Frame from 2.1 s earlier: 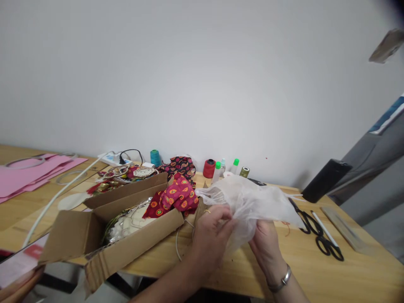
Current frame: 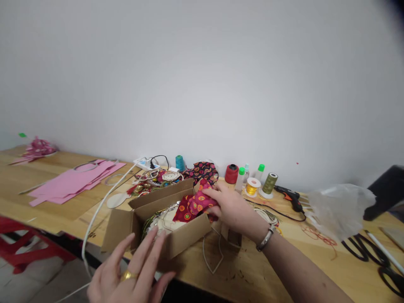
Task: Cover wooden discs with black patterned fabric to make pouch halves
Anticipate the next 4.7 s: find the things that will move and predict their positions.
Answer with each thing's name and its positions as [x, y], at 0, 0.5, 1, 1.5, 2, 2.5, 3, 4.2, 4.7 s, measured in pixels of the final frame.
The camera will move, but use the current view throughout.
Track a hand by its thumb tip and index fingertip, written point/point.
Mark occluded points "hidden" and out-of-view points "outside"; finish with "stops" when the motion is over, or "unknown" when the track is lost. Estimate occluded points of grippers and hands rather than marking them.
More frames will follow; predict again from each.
small clear plastic packet: hidden [241, 224] [241, 224] [241, 224] [241, 224] [241, 224] [241, 224] [264, 206] [261, 204]
large open cardboard box: [161, 223] [177, 215] [184, 193] [178, 184] [180, 177] [174, 167] [180, 172] [176, 186] [176, 187]
red patterned fabric: [197, 202] [223, 174] [208, 140] [183, 124] [182, 133] [195, 156] [195, 148] [225, 171] [225, 171]
small narrow cardboard box: [232, 234] [232, 234] [232, 234] [232, 234] [232, 234] [232, 234] [232, 234] [232, 234] [235, 212]
left hand: [159, 260]/[163, 234] [163, 235]/[164, 216] [162, 203]/[176, 179] [162, 193]/[187, 175] [179, 175]/[182, 166] [173, 170]/[185, 159] [180, 172]/[190, 162] [170, 192]/[168, 180] [165, 192]/[164, 183]
right hand: [210, 208]/[203, 195] [241, 164]/[240, 158] [219, 127]/[216, 119] [198, 119]/[189, 105] [184, 113]/[170, 113] [202, 155]/[201, 161] [182, 146]/[190, 152] [267, 210]/[261, 210] [225, 241]/[227, 217]

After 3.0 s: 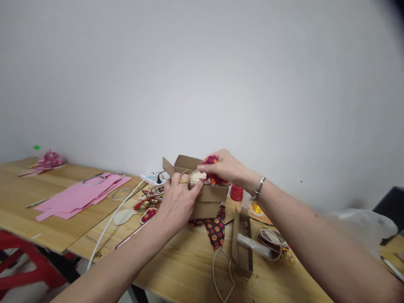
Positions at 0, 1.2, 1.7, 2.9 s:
small clear plastic packet: [254, 245] [271, 225] [266, 223] [266, 223]
large open cardboard box: [196, 189] [197, 204] [197, 205] [214, 198]
red patterned fabric: [212, 168] [238, 190] stops
clear bag of wooden discs: [197, 178] [197, 178] [197, 178] [222, 205]
small narrow cardboard box: [242, 240] [242, 240] [246, 232] [237, 240]
left hand: [194, 189]/[203, 180] [188, 209]/[184, 197] [184, 209]/[181, 200] [210, 226]/[222, 222]
right hand: [198, 166]/[204, 171] [276, 230]/[270, 230] [237, 263]/[237, 236] [224, 211]/[236, 200]

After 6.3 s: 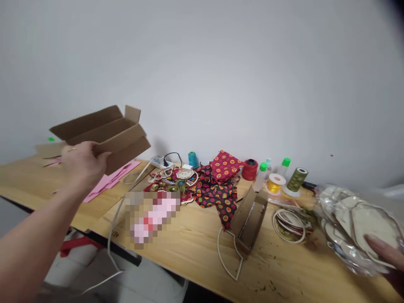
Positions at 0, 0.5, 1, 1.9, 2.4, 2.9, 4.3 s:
large open cardboard box: [101, 139] [158, 168] stops
red patterned fabric: [224, 166] [224, 166] [224, 166] [224, 166] [228, 167] [208, 103] [197, 175]
black patterned fabric: [216, 194] [216, 194] [216, 194] [216, 194] [224, 194] [220, 145] [211, 177]
clear bag of wooden discs: hidden [354, 225] [313, 276] [309, 256] stops

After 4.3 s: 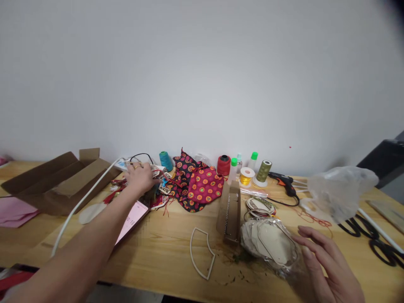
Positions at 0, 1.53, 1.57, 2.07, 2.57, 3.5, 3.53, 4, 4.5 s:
black patterned fabric: [184, 178] [204, 187] [204, 185] [173, 154] [165, 165] stops
small narrow cardboard box: [230, 213] [230, 213] [230, 213] [230, 213] [230, 213] [222, 214] [221, 214] [217, 215] [220, 201]
left hand: [162, 177]/[148, 167] [199, 187]/[200, 174] [195, 184]/[197, 174] [169, 156]/[168, 145] [206, 183]/[207, 177] unknown
right hand: [307, 253]/[293, 242] [308, 257]/[295, 246] [309, 257]/[295, 246] [308, 257]/[295, 247] [312, 253]/[299, 244] [298, 210]/[287, 204] [292, 206]/[284, 201] [257, 191]/[259, 192] [276, 191]/[274, 195]

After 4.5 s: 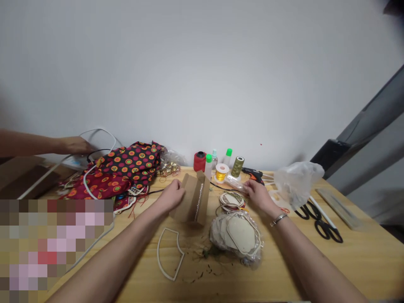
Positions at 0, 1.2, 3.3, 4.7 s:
small clear plastic packet: [232, 185] [199, 209] [205, 186] [208, 188]
clear bag of wooden discs: [237, 236] [237, 236] [237, 236] [218, 236]
small narrow cardboard box: [193, 199] [174, 215] [174, 186] [180, 178]
fan-shaped wooden frame: [170, 254] [170, 254] [170, 254] [170, 225]
left hand: [184, 188]/[183, 190] [168, 207]/[166, 192] [161, 179]/[172, 169] [171, 224]/[176, 214]
right hand: [247, 186]/[245, 190] [220, 164]/[222, 168] [206, 188]/[215, 191] [225, 252]/[231, 216]

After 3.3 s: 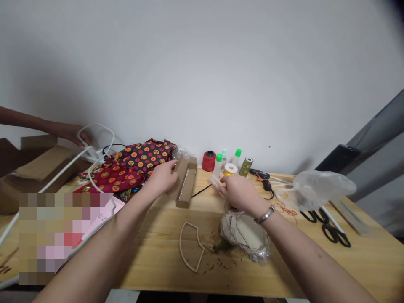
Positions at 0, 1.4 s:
clear bag of wooden discs: [245, 234] [227, 232]
small narrow cardboard box: [186, 182] [192, 174]
fan-shaped wooden frame: [191, 247] [190, 215]
left hand: [175, 174]/[185, 166] [184, 218]/[187, 209]
right hand: [218, 186]/[225, 188] [235, 247]/[240, 213]

